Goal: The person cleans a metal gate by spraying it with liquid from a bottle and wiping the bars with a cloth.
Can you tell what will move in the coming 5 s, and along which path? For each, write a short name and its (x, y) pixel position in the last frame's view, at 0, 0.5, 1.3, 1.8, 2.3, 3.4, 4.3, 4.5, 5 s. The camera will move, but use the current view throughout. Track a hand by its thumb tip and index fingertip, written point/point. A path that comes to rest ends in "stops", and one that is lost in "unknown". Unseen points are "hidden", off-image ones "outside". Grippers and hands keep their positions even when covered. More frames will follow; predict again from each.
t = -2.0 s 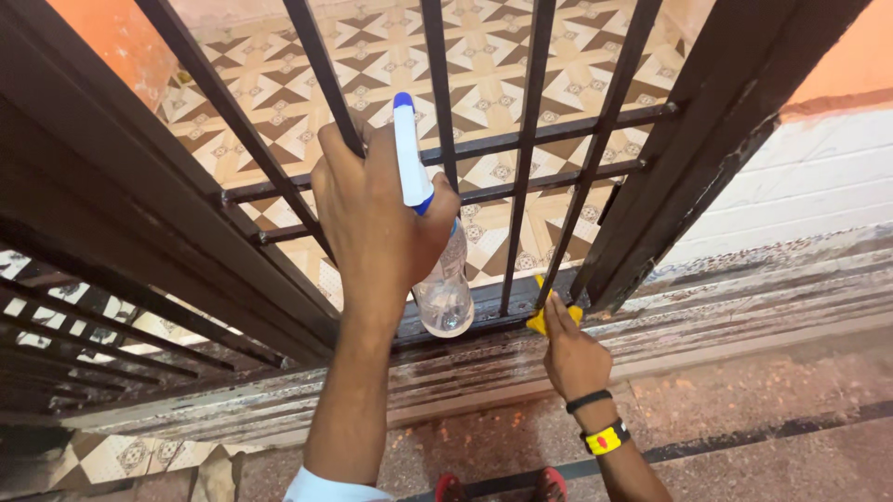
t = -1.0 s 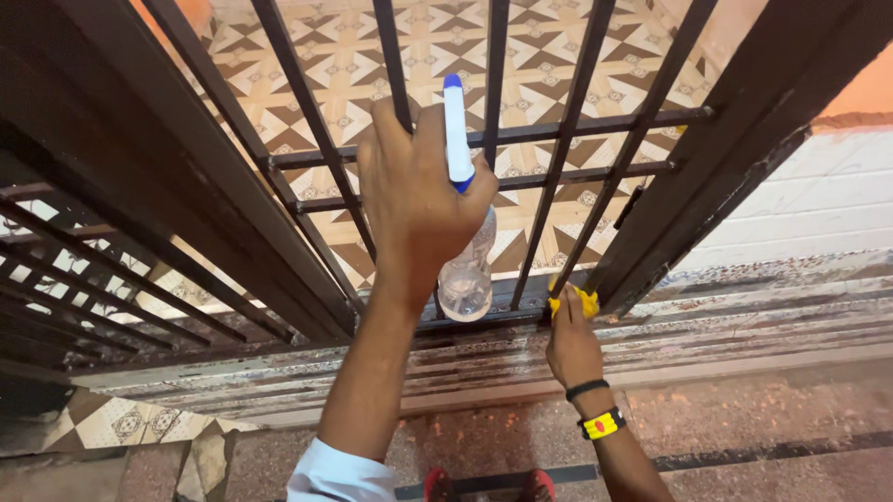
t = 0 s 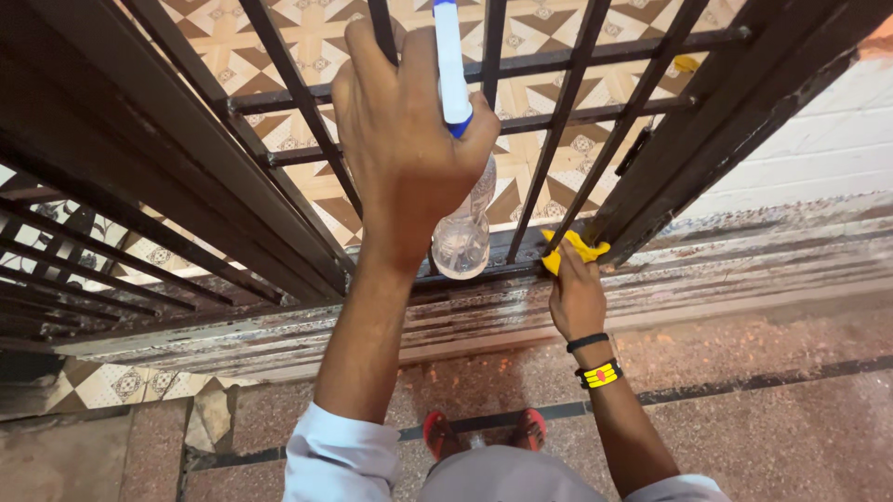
yellow cloth: (572, 250) (575, 249) (546, 278) (534, 262) (534, 260) (535, 257) (534, 261) (536, 254) (543, 277)
left hand: (476, 99)/(432, 49) (472, 95)/(430, 41) (479, 94)/(440, 22) (484, 100)/(439, 35) (476, 98)/(439, 32) (477, 103)/(434, 36) (475, 98)/(439, 40) (474, 101)/(444, 39) (473, 100)/(438, 36)
right hand: (562, 280)/(559, 248) (561, 275)/(564, 236) (548, 287)/(545, 271) (531, 283)/(521, 245) (535, 273)/(536, 245) (513, 288)/(520, 250) (515, 298)/(521, 252) (515, 282)/(523, 245) (524, 301)/(538, 266)

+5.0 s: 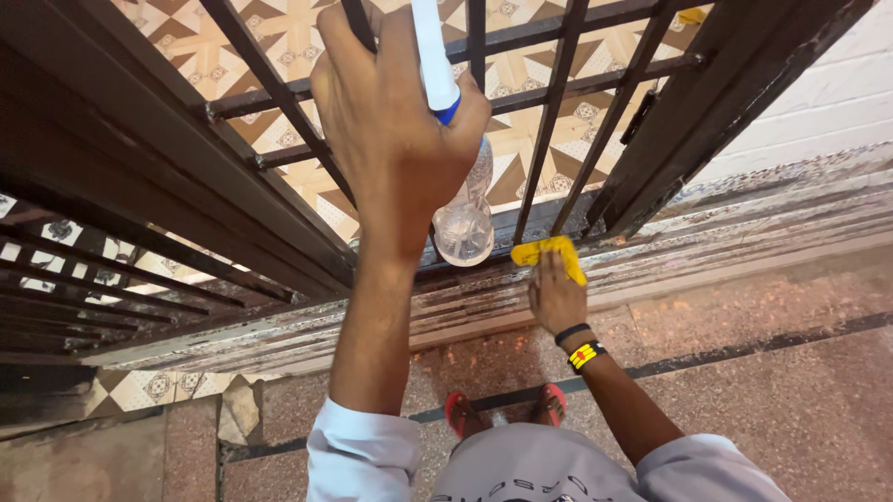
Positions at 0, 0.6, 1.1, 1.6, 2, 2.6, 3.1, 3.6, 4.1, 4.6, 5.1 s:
clear spray bottle with white and blue nozzle: (453, 142) (455, 143) (454, 145) (441, 142) (439, 140) (416, 150) (354, 191) (297, 162) (306, 139) (311, 146) (326, 143)
yellow cloth: (550, 254) (519, 253) (534, 249) (530, 249) (498, 264) (500, 254) (494, 248) (500, 242) (498, 243) (453, 267) (444, 264)
left hand: (458, 77)/(412, 9) (457, 83)/outside (455, 80)/outside (445, 71)/(399, 13) (456, 67)/(397, 24) (422, 111)/(369, 39) (371, 166)/(343, 94) (302, 116)/(233, 39) (305, 84)/(238, 40) (310, 81)/(235, 19) (334, 91)/(253, 23)
right hand: (532, 279)/(544, 242) (524, 294)/(517, 249) (537, 289)/(540, 242) (523, 289)/(525, 245) (498, 291)/(499, 249) (488, 290)/(486, 250) (483, 287)/(488, 249) (491, 284)/(496, 243) (485, 286)/(492, 244) (448, 306)/(449, 260) (437, 304)/(438, 258)

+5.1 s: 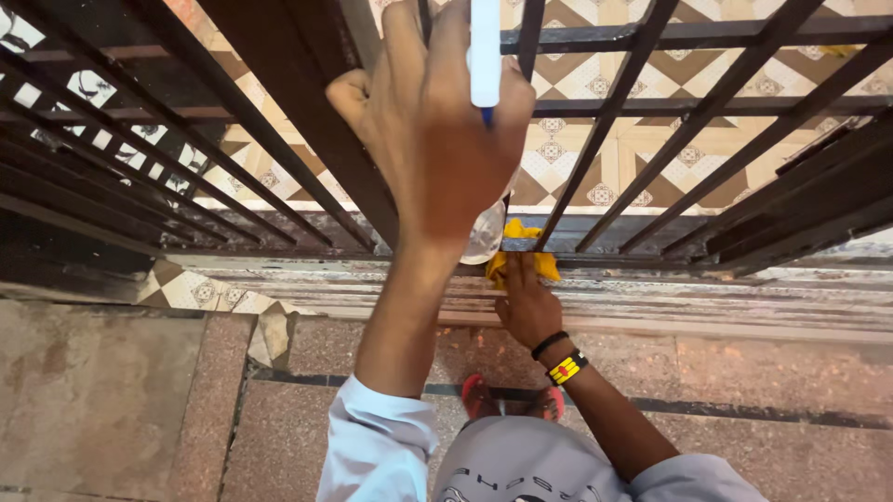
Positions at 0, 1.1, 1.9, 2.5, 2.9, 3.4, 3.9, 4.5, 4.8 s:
clear spray bottle with white and blue nozzle: (486, 125) (480, 126) (538, 126) (558, 118) (515, 215) (516, 280) (517, 333) (513, 371) (458, 331)
yellow cloth: (520, 257) (546, 256) (598, 254) (560, 259) (595, 252) (577, 263) (571, 249) (591, 253) (631, 259)
left hand: (510, 71)/outside (496, 107)/outside (563, 109)/outside (587, 113)/(610, 3) (558, 203)/(533, 102) (543, 276)/(554, 211) (539, 344)/(562, 270) (532, 402)/(572, 302) (484, 357)/(494, 263)
right hand: (503, 295)/(516, 250) (511, 284)/(530, 250) (566, 274)/(591, 254) (548, 286)/(574, 250) (564, 282)/(583, 255) (546, 293)/(561, 255) (534, 294)/(550, 257) (556, 284)/(578, 250) (611, 270)/(637, 260)

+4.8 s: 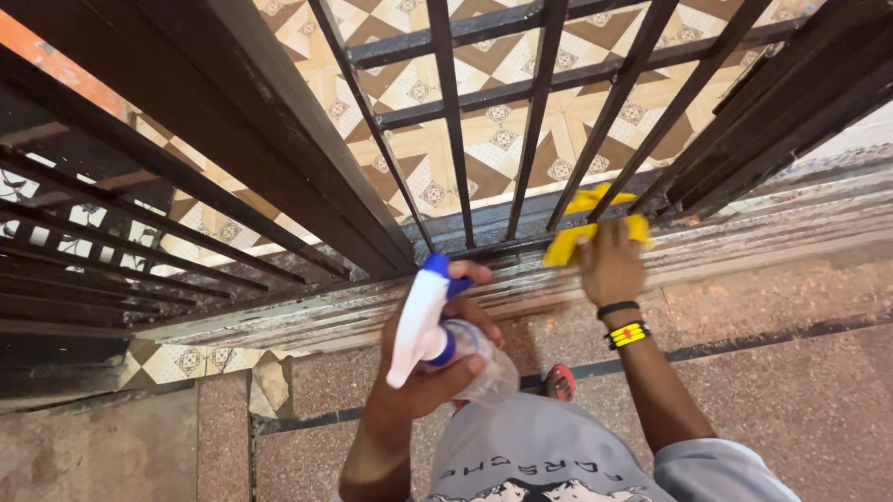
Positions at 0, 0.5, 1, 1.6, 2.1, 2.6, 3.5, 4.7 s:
clear spray bottle with white and blue nozzle: (449, 343) (446, 351) (443, 353) (446, 356) (446, 369) (437, 370) (424, 378) (438, 312)
yellow cloth: (596, 224) (580, 237) (570, 232) (619, 222) (617, 224) (586, 226) (509, 247) (483, 218)
left hand: (482, 361)/(467, 267) (481, 366)/(463, 278) (484, 368)/(462, 281) (484, 371)/(462, 281) (483, 393)/(467, 297) (476, 395)/(460, 302) (462, 400)/(440, 310) (466, 317)/(467, 257)
right hand: (580, 240)/(601, 223) (569, 248)/(570, 231) (536, 258)/(556, 231) (581, 233)/(606, 216) (573, 233)/(597, 218) (543, 247)/(561, 227) (480, 270)/(504, 247) (484, 276)/(496, 247)

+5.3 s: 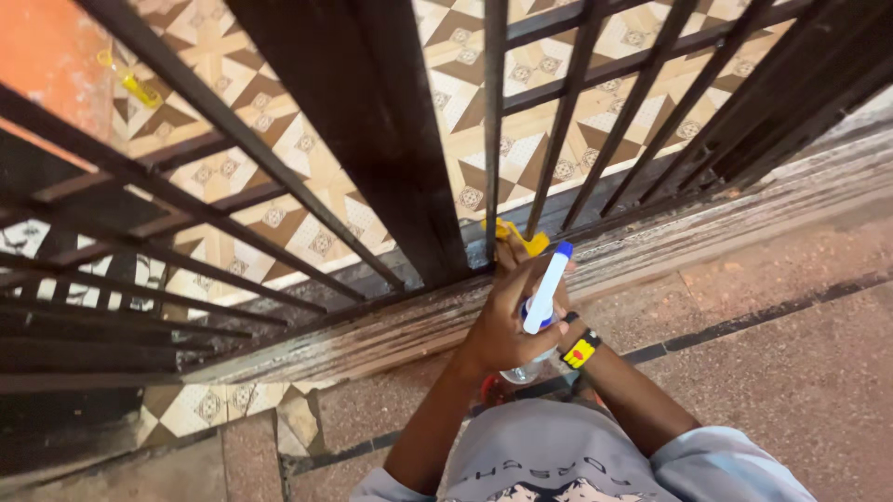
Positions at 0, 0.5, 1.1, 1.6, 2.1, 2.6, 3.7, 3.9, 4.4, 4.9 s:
yellow cloth: (518, 237) (515, 240) (557, 237) (554, 237) (556, 237) (585, 234) (586, 211) (572, 222) (581, 220) (582, 226)
left hand: (565, 331)/(562, 263) (561, 339)/(554, 274) (561, 329)/(560, 268) (556, 313)/(552, 257) (538, 326)/(529, 274) (548, 329)/(541, 276) (564, 332)/(547, 274) (563, 335)/(548, 277) (568, 334)/(551, 278) (563, 335)/(556, 282)
right hand: (504, 280)/(499, 243) (511, 281)/(496, 242) (543, 282)/(542, 263) (549, 297)/(551, 259) (543, 287)/(548, 235) (591, 273)/(588, 243) (554, 280)/(574, 219) (562, 291)/(565, 235) (569, 281)/(572, 223) (563, 284)/(568, 230)

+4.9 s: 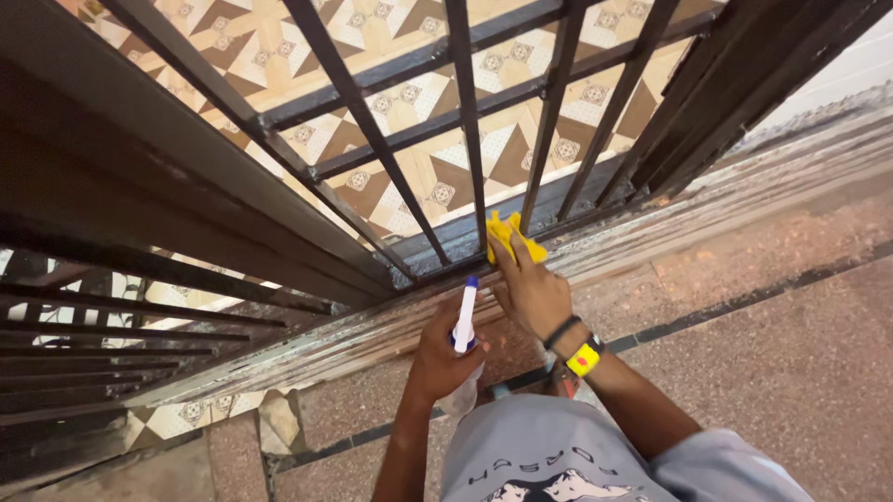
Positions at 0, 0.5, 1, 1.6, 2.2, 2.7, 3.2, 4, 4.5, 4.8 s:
clear spray bottle with white and blue nozzle: (462, 343) (461, 339) (468, 341) (471, 343) (487, 331) (477, 330) (477, 331) (496, 333) (497, 335) (507, 330)
yellow cloth: (511, 237) (535, 250) (525, 213) (539, 219) (539, 221) (563, 196) (588, 217) (607, 200) (612, 205) (594, 185)
left hand: (485, 347)/(477, 294) (484, 342)/(475, 291) (491, 344)/(484, 293) (494, 347)/(488, 293) (511, 334)/(508, 279) (502, 336)/(495, 283) (500, 339)/(494, 288) (518, 340)/(514, 286) (521, 340)/(517, 289) (530, 335)/(526, 285)
right hand: (495, 295)/(496, 242) (516, 288)/(522, 251) (506, 257)/(516, 210) (517, 270)/(527, 221) (529, 273)/(524, 228) (547, 238)/(555, 190) (561, 255)/(577, 202) (582, 238)/(596, 193) (601, 254)/(602, 207) (580, 230)/(588, 180)

